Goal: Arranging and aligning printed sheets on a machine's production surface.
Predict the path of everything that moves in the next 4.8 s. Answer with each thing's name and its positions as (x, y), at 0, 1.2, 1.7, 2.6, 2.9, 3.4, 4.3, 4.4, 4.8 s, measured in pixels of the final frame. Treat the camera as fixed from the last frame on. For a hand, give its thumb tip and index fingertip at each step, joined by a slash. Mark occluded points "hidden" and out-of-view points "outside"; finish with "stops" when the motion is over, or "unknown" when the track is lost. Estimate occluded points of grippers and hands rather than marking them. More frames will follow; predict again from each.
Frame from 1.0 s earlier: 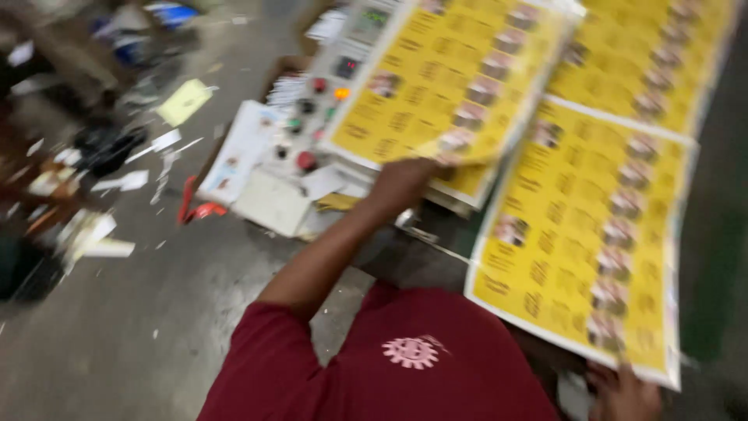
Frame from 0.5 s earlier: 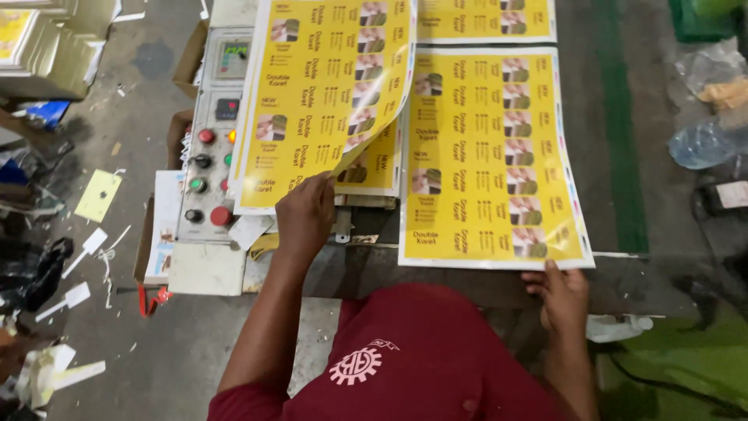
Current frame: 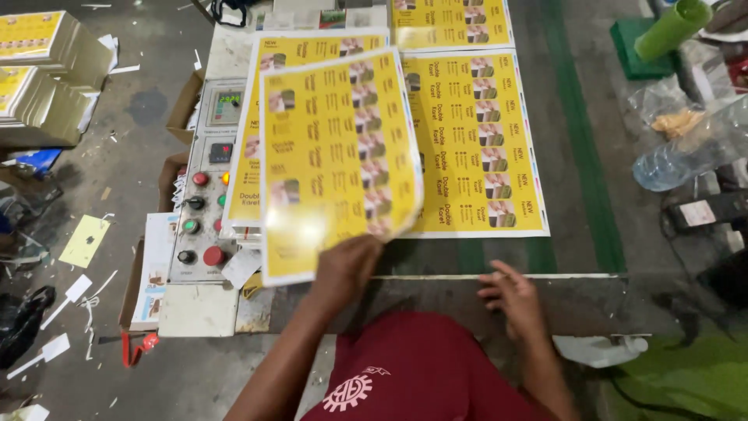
yellow printed sheet: (339, 161) (490, 202) (480, 192) (443, 53) stops
yellow printed sheet: (306, 51) (320, 137) (321, 143) (394, 190) (441, 191) (495, 203) (464, 158) (450, 66) (450, 66)
yellow printed sheet: hidden (371, 203) (371, 203) (371, 203) (371, 203) (322, 138) (315, 142) (315, 154) (378, 185)
left hand: (378, 253)/(378, 250) (326, 224)/(326, 211) (325, 208)/(327, 206) (442, 290)/(444, 275) (370, 227)/(363, 209) (336, 230)/(337, 219) (328, 222)/(331, 217) (351, 236)/(354, 233) (452, 295)/(448, 268)
right hand: (498, 274)/(497, 262) (552, 308)/(550, 301) (531, 290)/(529, 287) (459, 275)/(453, 269) (519, 278)/(516, 273) (559, 303)/(557, 300) (519, 261)/(524, 252) (512, 272)/(515, 260) (475, 275)/(468, 267)

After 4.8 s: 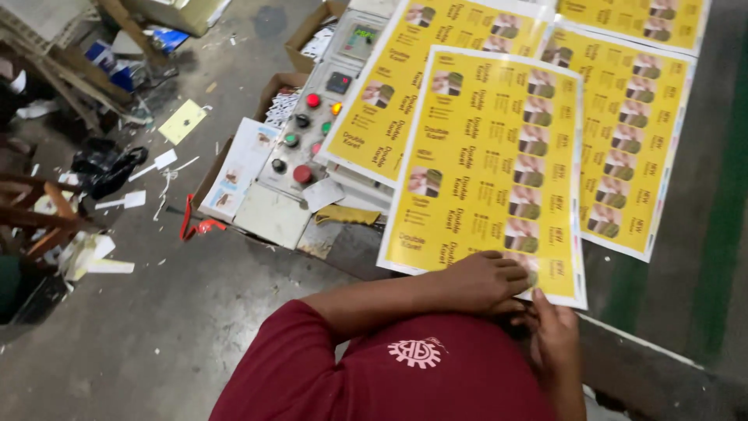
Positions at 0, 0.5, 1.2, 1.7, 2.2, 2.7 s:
yellow printed sheet: (491, 170) (575, 218) (576, 227) (587, 179) (633, 131) (633, 131)
yellow printed sheet: (415, 72) (415, 72) (510, 85) (509, 95) (531, 165) (589, 205)
left hand: (517, 305)/(521, 278) (449, 222)/(438, 174) (425, 165)/(428, 156) (424, 169)/(426, 167) (515, 283)/(521, 268) (442, 212)/(424, 166)
right hand: (542, 297)/(535, 286) (623, 354)/(635, 331) (603, 359)/(602, 352) (605, 299)/(610, 295) (514, 285)/(513, 271) (600, 330)/(598, 321)

